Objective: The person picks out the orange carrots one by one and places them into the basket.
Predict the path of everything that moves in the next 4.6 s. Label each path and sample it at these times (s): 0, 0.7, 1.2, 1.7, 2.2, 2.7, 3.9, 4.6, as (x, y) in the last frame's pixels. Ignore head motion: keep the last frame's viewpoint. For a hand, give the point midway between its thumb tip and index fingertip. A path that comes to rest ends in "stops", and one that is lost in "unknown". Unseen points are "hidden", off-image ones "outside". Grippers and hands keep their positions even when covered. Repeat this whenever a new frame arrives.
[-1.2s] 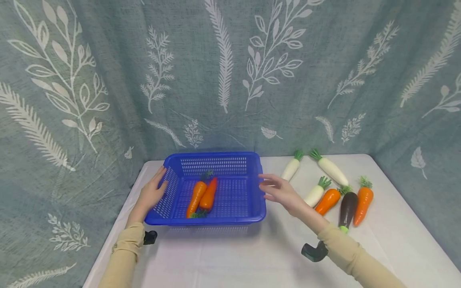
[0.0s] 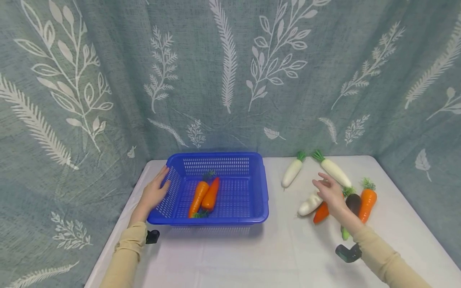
orange carrot with green top: (323, 211) (323, 211) (323, 211) (323, 205) (323, 205) (324, 206) (324, 203) (328, 200)
right hand: (305, 176) (326, 184) (323, 189) (321, 192) (321, 193) (319, 192) (321, 191) (326, 187)

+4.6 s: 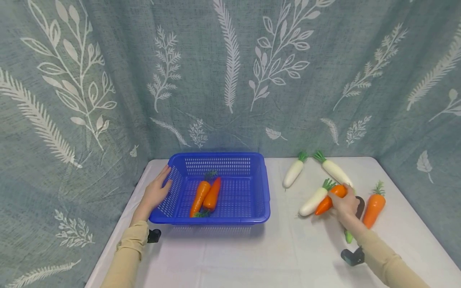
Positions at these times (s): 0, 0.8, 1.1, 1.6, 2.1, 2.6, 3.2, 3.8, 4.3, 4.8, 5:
orange carrot with green top: (331, 199) (332, 194) (332, 188) (329, 184) (322, 186) (317, 187) (309, 184) (301, 181) (294, 181) (285, 180) (281, 181)
right hand: (327, 188) (330, 182) (328, 176) (326, 173) (318, 175) (313, 174) (304, 172) (296, 169) (289, 168) (281, 167) (276, 168)

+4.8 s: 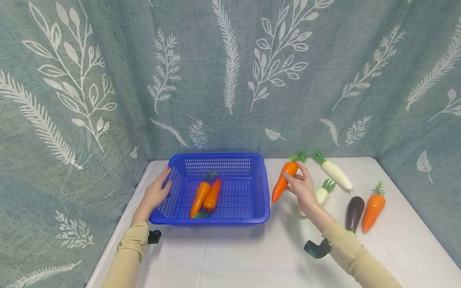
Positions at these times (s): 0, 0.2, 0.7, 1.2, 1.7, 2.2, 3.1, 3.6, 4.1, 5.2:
orange carrot with green top: (285, 181) (280, 182) (269, 184) (256, 184) (245, 187) (234, 189) (224, 195) (221, 198) stops
right hand: (280, 168) (275, 168) (264, 170) (252, 170) (240, 172) (231, 174) (218, 180) (214, 184) (214, 189) (216, 188)

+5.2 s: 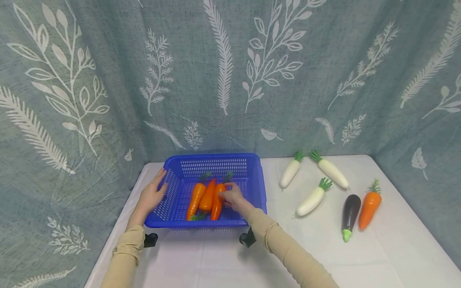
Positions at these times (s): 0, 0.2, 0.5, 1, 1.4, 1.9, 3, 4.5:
right hand: (213, 188) (213, 189) (212, 189) (213, 190) (212, 188) (213, 187) (216, 186) (238, 179)

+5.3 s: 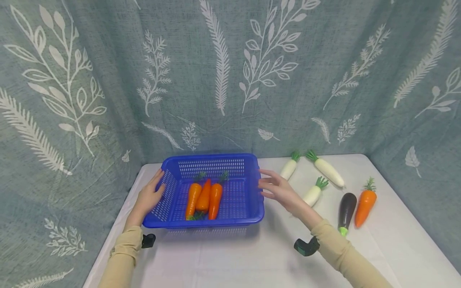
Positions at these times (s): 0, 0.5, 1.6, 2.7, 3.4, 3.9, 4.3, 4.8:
right hand: (251, 176) (262, 177) (290, 180) (323, 171) (347, 171) (369, 178) (363, 186) (356, 191)

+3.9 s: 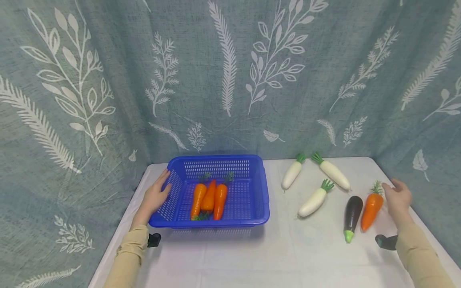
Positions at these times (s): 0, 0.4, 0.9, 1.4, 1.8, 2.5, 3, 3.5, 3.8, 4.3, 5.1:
orange carrot with green top: (372, 210) (372, 210) (371, 212) (370, 212) (371, 212) (373, 205) (374, 199) (367, 195) (361, 192) (350, 190) (328, 185)
right hand: (376, 181) (370, 188) (362, 193) (361, 194) (362, 195) (364, 189) (369, 183) (363, 179) (358, 177) (344, 175) (322, 170)

